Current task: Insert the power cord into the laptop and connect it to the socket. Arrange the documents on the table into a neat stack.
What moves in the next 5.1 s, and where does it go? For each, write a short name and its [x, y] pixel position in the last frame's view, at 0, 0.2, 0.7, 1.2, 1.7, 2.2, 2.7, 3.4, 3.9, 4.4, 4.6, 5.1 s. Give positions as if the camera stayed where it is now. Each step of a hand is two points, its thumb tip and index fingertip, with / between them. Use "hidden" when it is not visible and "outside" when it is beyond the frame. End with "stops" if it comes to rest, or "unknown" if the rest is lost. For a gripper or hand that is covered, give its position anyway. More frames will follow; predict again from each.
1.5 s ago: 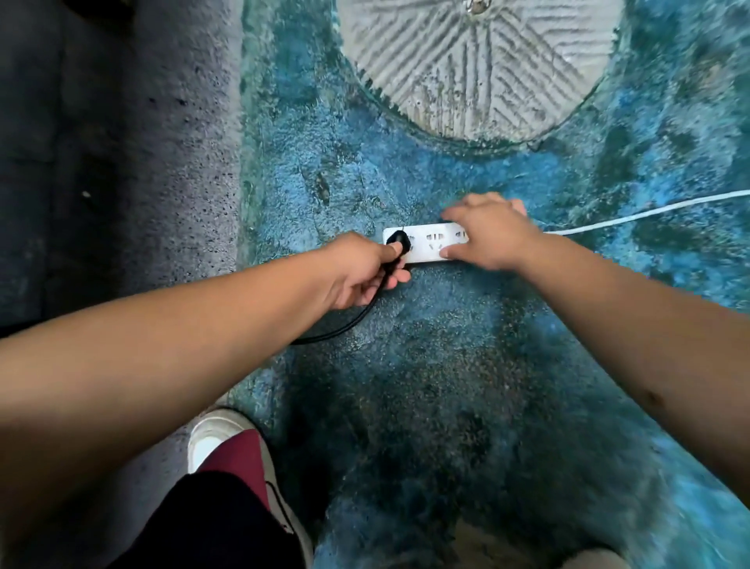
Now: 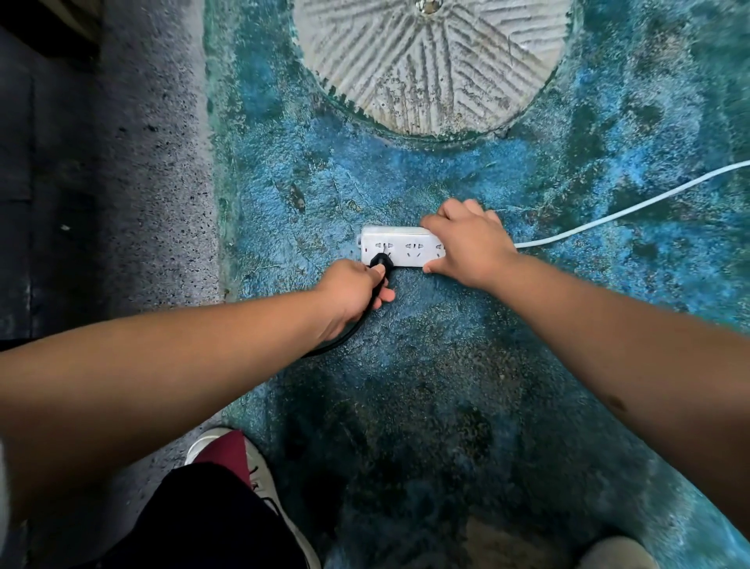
black power cord plug: [381, 263] [381, 263] [383, 256] [381, 247] [376, 268] hidden hidden [377, 250] stops
left hand: [377, 269]/[385, 283] [377, 270]/[385, 284] [381, 260]/[388, 273] [379, 249]/[384, 262] [377, 264]/[371, 288] [433, 207]/[388, 147] unknown
right hand: [423, 268]/[424, 224] [418, 265]/[423, 237] [426, 258]/[420, 241] [424, 257]/[418, 246] [414, 266]/[406, 255] [430, 258]/[443, 188] unknown

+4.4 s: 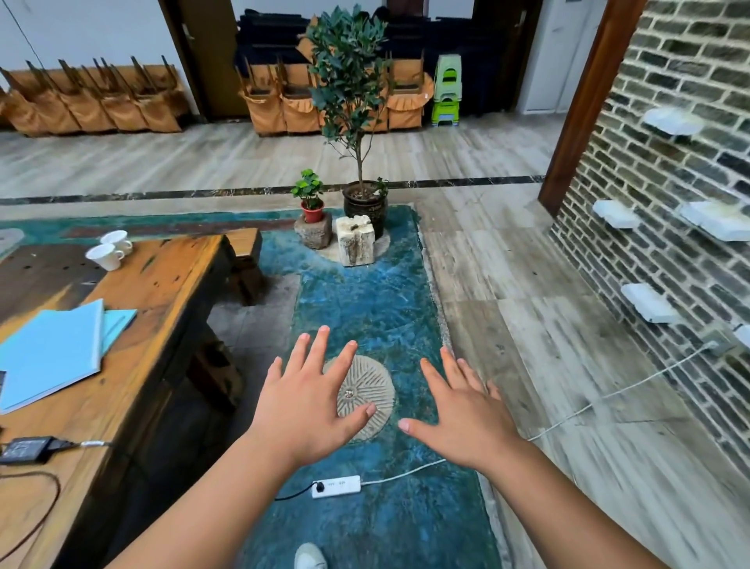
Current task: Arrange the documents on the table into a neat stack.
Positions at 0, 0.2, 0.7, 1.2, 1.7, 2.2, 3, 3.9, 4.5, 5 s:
left hand: [373, 403]/[352, 336] [355, 388]/[338, 328] [293, 306]/[287, 270] [300, 257]/[296, 232] [333, 223]/[323, 209] [274, 235]/[250, 230] [143, 300]/[104, 308] [105, 309]/[73, 318] [102, 347]/[72, 344] [87, 351]/[72, 342]
right hand: [399, 418]/[423, 354] [382, 402]/[407, 342] [326, 317]/[354, 280] [325, 272]/[347, 246] [352, 228]/[360, 210] [299, 230]/[294, 217] [164, 289]/[144, 281] [123, 295]/[102, 296] [109, 323]/[96, 320] [120, 323]/[106, 325]

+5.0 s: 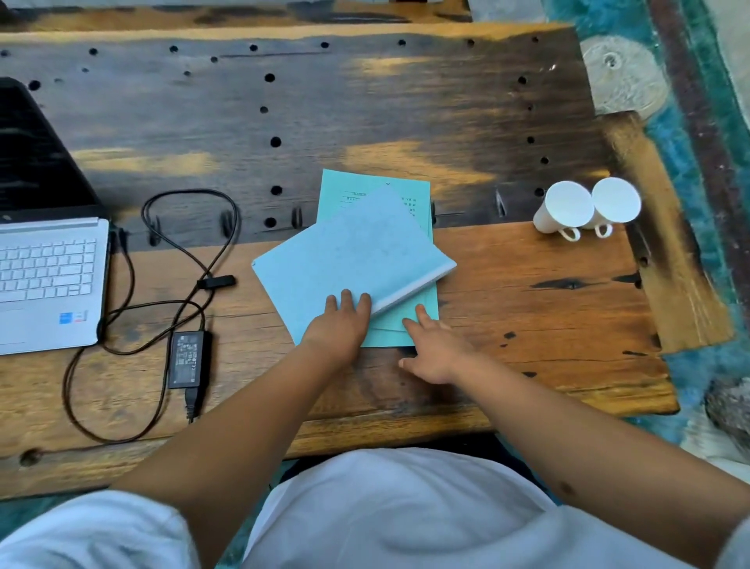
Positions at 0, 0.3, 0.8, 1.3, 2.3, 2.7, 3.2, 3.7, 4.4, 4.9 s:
light blue booklet: [354, 263] [362, 259] [361, 285] [343, 322] [333, 325] [340, 332] [326, 370] [326, 370] [326, 370] hidden
green booklet: [375, 197] [375, 197] [375, 197] [375, 197] [383, 232] [408, 213] [407, 257] [373, 289] [343, 334] [333, 328]
left hand: [341, 336]/[358, 296] [345, 288]/[355, 276] [314, 307]/[319, 287] [294, 350]/[295, 336] [285, 361]/[283, 345] [288, 357]/[284, 340] [325, 299]/[268, 234] [304, 305]/[312, 292] [299, 331]/[302, 324] [286, 339]/[277, 318]
right hand: [398, 359]/[404, 314] [403, 334]/[418, 304] [410, 303]/[404, 296] [395, 334]/[390, 326] [394, 300]/[400, 296] [461, 247]/[450, 239] [468, 220]/[463, 222] [442, 182]/[433, 211] [388, 349]/[390, 325] [392, 334]/[403, 318]

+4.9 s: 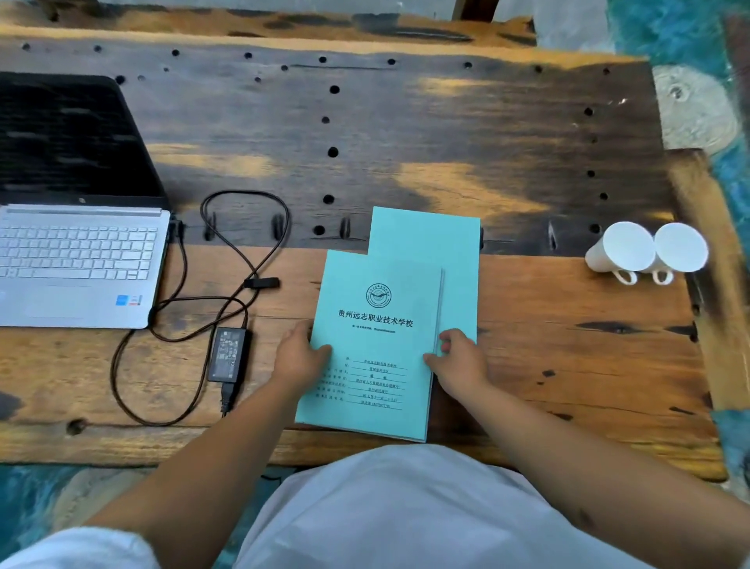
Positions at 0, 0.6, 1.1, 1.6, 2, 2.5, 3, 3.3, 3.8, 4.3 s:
green booklet: [373, 344] [377, 344] [380, 340] [384, 336] [385, 336] [390, 338] [385, 365] [385, 490] stops
green booklet: [431, 260] [431, 260] [429, 263] [431, 261] [431, 261] [433, 254] [474, 247] [365, 328] [394, 341] [399, 329]
left hand: [323, 347]/[316, 325] [333, 334]/[323, 332] [335, 336]/[327, 333] [336, 337]/[328, 333] [336, 337]/[328, 333] [340, 335]/[332, 334] [344, 319]/[321, 314] [314, 305]/[328, 326] [342, 354]/[356, 328] [312, 339]/[322, 330]
right hand: [428, 356]/[440, 340] [452, 335]/[461, 333] [457, 332]/[465, 321] [468, 333]/[467, 324] [456, 333]/[461, 320] [466, 310]/[465, 310] [538, 305]/[528, 294] [478, 377]/[459, 360] [462, 398]/[472, 378] [433, 352]/[423, 329]

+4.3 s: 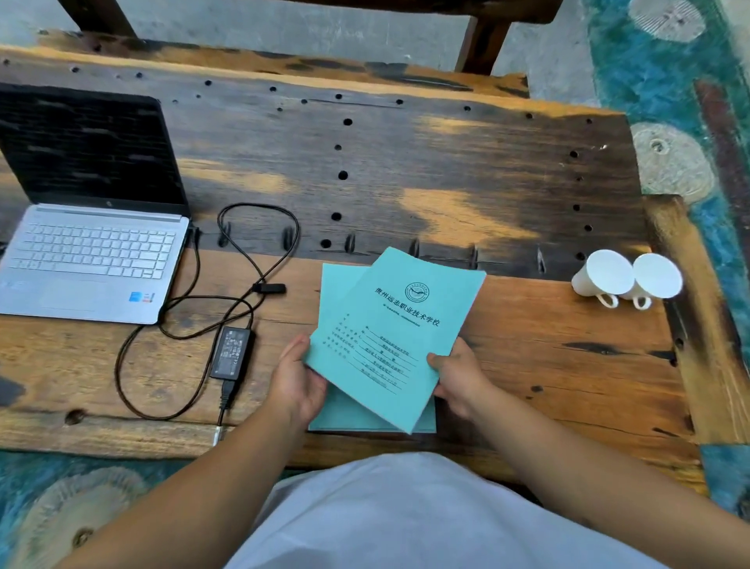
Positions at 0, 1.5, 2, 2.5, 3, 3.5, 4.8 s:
green booklet: [340, 405] hidden [394, 289] [394, 317] [391, 240] hidden hidden
green booklet: [396, 336] [385, 344] [390, 330] [391, 346] [383, 311] [364, 305] [339, 295]
left hand: [314, 339]/[324, 333] [364, 323]/[356, 307] [327, 340]/[330, 305] [327, 364]/[330, 329] [329, 342]/[328, 317] [324, 310]/[315, 304] [304, 313]/[293, 299]
right hand: [427, 358]/[418, 336] [423, 338]/[448, 319] [435, 352]/[436, 329] [430, 369]/[431, 346] [424, 347]/[424, 329] [400, 315]/[400, 312] [374, 328]/[377, 314]

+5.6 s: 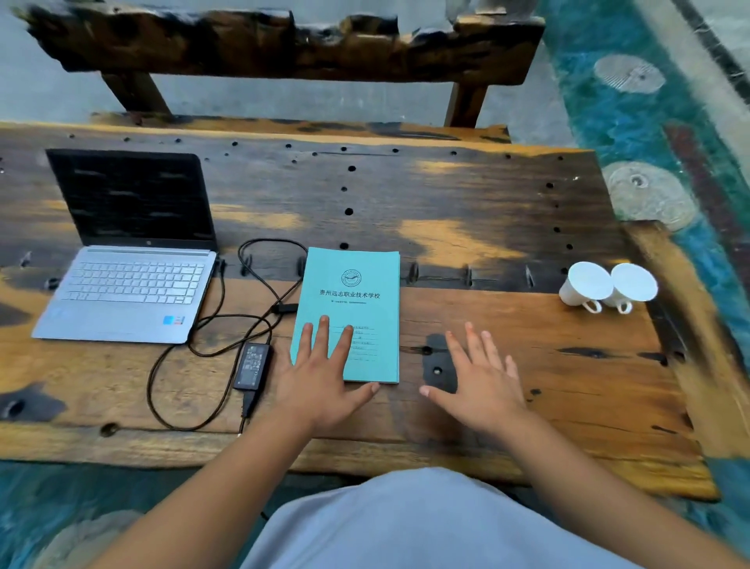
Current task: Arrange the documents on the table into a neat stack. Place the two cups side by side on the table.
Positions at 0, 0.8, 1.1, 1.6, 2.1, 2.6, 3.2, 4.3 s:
white cup: [586, 285] [586, 285] [586, 285] [586, 285] [588, 282] [578, 285] [609, 351] [619, 441]
white cup: [630, 285] [630, 285] [630, 285] [630, 285] [630, 282] [619, 284] [663, 358] [675, 450]
left hand: [375, 379]/[346, 323] [550, 380]/[529, 320] [602, 367]/[569, 310] [658, 332]/[593, 288] [623, 301]/[583, 257] [606, 302]/[574, 258] [643, 378]/[607, 321] [654, 481]/[619, 409]
right hand: [420, 385]/[449, 329] [594, 433]/[638, 398] [638, 413]/[669, 378] [673, 342]/[680, 296] [640, 300]/[643, 261] [625, 303]/[624, 261] [684, 386]/[660, 330] [691, 489]/[674, 417]

